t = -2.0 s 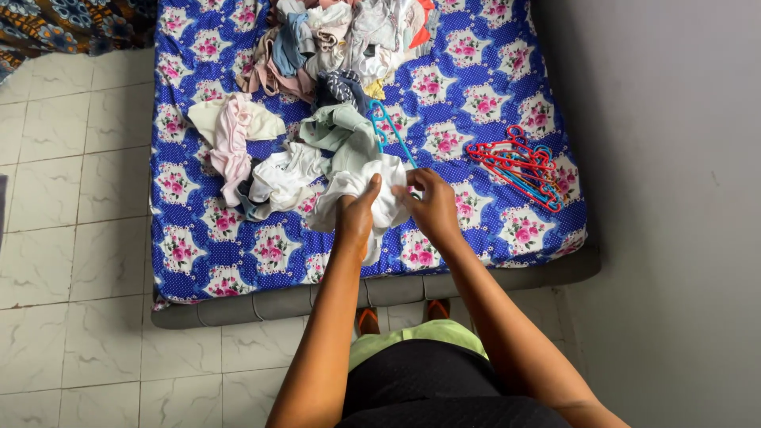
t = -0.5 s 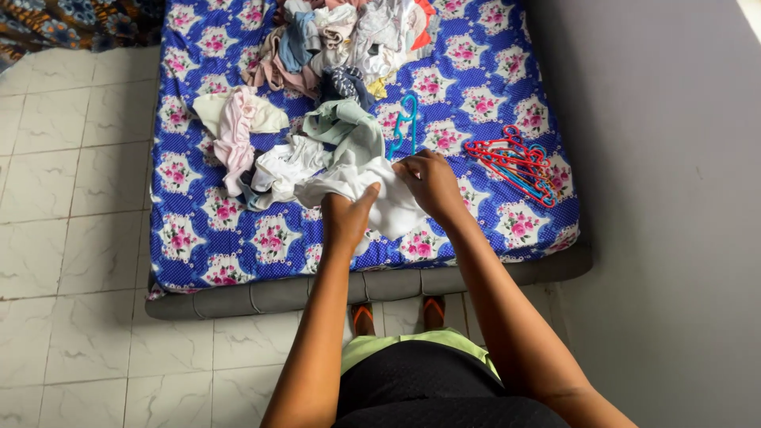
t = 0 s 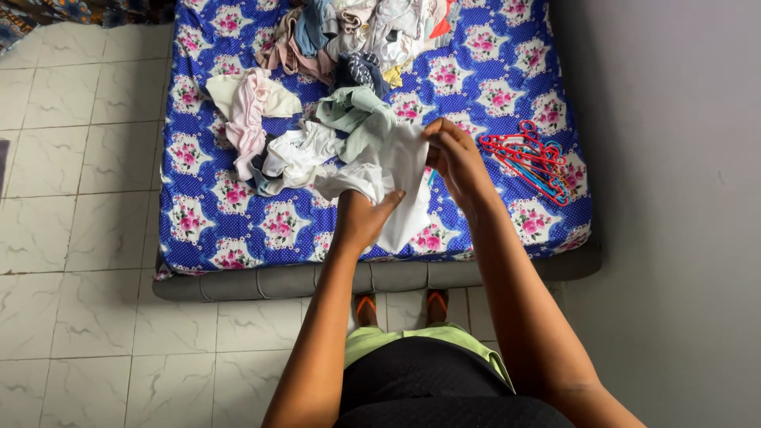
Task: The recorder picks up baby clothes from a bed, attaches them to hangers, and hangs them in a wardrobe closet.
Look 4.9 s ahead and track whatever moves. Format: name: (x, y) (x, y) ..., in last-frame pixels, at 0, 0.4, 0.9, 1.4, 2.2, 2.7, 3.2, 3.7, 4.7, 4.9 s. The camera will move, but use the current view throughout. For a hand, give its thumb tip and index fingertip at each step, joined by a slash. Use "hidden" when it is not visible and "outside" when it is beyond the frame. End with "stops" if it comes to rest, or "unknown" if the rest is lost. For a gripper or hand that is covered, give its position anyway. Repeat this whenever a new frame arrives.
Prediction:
white baby bodysuit: (392, 181) (412, 178) (416, 167) (376, 161) (356, 169) (368, 173) (373, 182) (399, 189) (398, 167) (392, 166)
blue plastic hanger: hidden hidden hidden (349, 184) (338, 164) (323, 174) (342, 177) (403, 160) (457, 146) (449, 149)
left hand: (401, 194)/(387, 182) (404, 187)/(388, 169) (369, 173)/(373, 184) (353, 159)/(359, 167) (323, 166)/(317, 151) (309, 177)/(305, 161) (335, 165)/(339, 158) (362, 141)/(363, 134) (340, 160)/(338, 154) (350, 177)/(342, 153)
right hand: (431, 131)/(427, 135) (458, 114)/(456, 119) (495, 122)/(497, 107) (424, 197)/(429, 201) (416, 209)/(416, 184) (458, 168)/(458, 165) (441, 169)/(442, 154) (415, 166)/(417, 158) (448, 141)/(453, 134) (439, 144)/(445, 133)

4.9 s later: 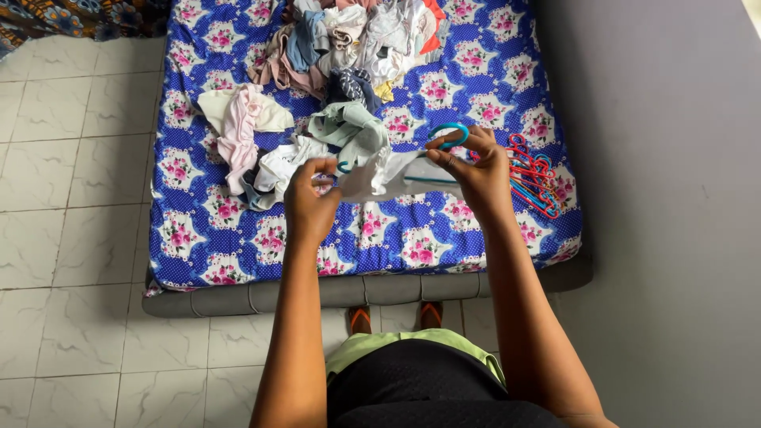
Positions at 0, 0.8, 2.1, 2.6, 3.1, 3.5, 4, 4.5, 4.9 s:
white baby bodysuit: (383, 176) (382, 194) (387, 186) (406, 201) (393, 198) (399, 201) (402, 204) (408, 199) (409, 203)
blue plastic hanger: (438, 159) (435, 169) (376, 149) (391, 161) (377, 158) (389, 160) (402, 157) stops
left hand: (342, 188)/(334, 164) (324, 159)/(324, 149) (348, 164)/(341, 153) (361, 176)/(360, 159) (349, 174)/(348, 155) (361, 178)/(361, 156) (351, 182)/(348, 161) (362, 181)/(359, 165) (378, 181)/(373, 155)
right hand: (428, 155)/(433, 144) (422, 172)/(425, 165) (453, 156)/(463, 143) (451, 151)/(450, 146) (450, 161)/(452, 154) (436, 171)/(435, 154) (455, 159)/(452, 144) (458, 155)/(457, 142) (458, 152)/(455, 139)

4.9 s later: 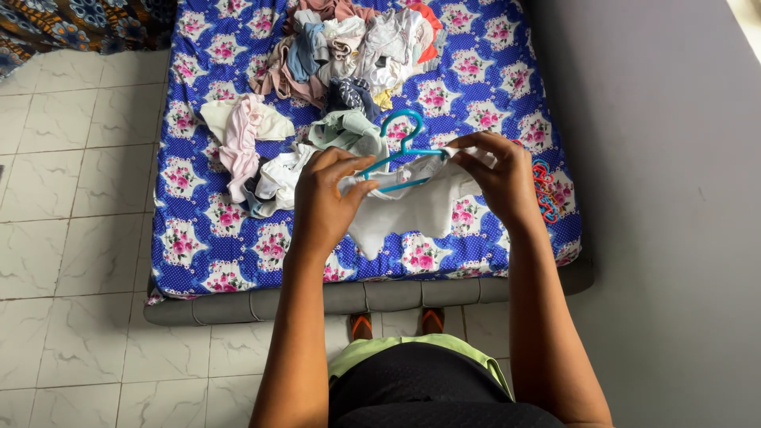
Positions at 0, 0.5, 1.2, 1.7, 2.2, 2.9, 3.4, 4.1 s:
white baby bodysuit: (407, 207) (391, 206) (387, 199) (386, 195) (382, 198) (390, 206) stops
blue plastic hanger: (402, 157) (391, 163) (374, 160) (359, 154) (356, 160) (364, 172) (361, 167) (359, 169)
left hand: (377, 185)/(371, 159) (364, 174)/(363, 163) (352, 174)/(349, 161) (340, 171)/(334, 159) (334, 175)/(330, 163) (341, 184)/(340, 172) stops
right hand: (455, 157)/(452, 144) (439, 166)/(436, 154) (473, 176)/(465, 135) (454, 172)/(446, 156) (495, 150)/(480, 160) (479, 161)/(471, 162) (483, 164)/(480, 148) (470, 181)/(468, 168)

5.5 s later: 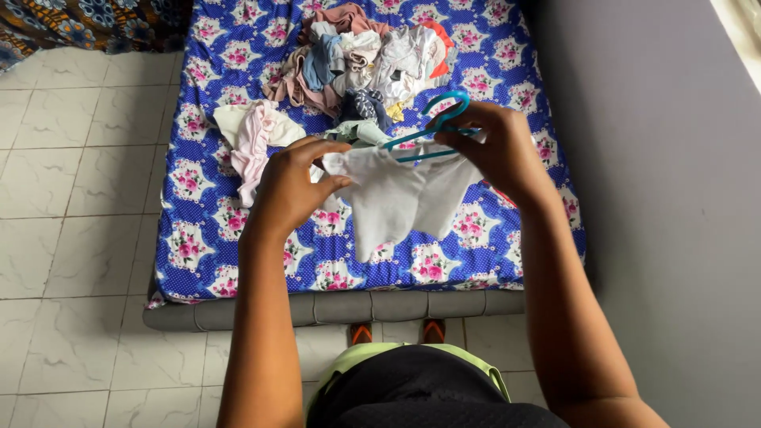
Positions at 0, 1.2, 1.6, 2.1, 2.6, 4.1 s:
white baby bodysuit: (398, 193) (386, 199) (418, 203) (401, 228) (388, 278) (327, 410)
blue plastic hanger: (433, 132) (427, 140) (431, 152) (421, 172) (400, 214) (278, 349)
left hand: (349, 182)/(343, 147) (308, 195)/(292, 190) (331, 220)/(309, 196) (309, 266)/(296, 265) (313, 339)/(295, 336) outside
right hand: (438, 137)/(440, 125) (428, 138)/(425, 126) (430, 147)/(425, 135) (420, 169)/(410, 157) (401, 213)/(389, 203) (283, 340)/(265, 348)

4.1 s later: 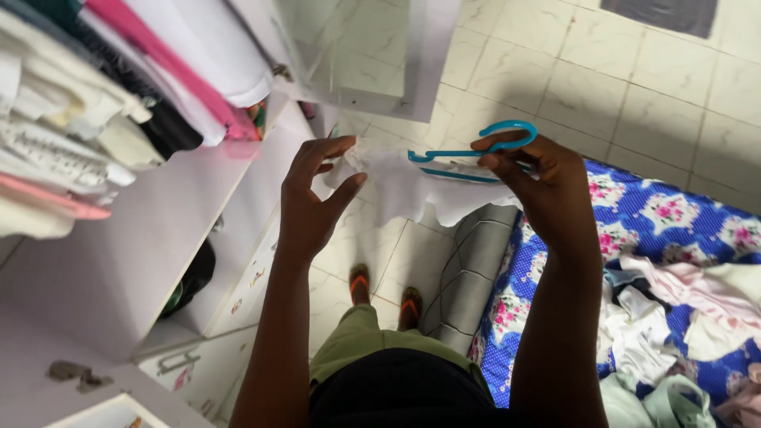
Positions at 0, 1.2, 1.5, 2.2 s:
white baby bodysuit: (416, 190) (425, 206) (456, 219) (350, 183)
blue plastic hanger: (478, 156) (442, 158) (450, 177) (328, 144)
left hand: (362, 178)/(349, 140) (379, 190)/(382, 171) (407, 222)/(411, 200) (303, 158)/(295, 152)
right hand: (486, 160)/(482, 146) (446, 159)/(438, 149) (456, 175)/(444, 168) (373, 142)/(363, 131)

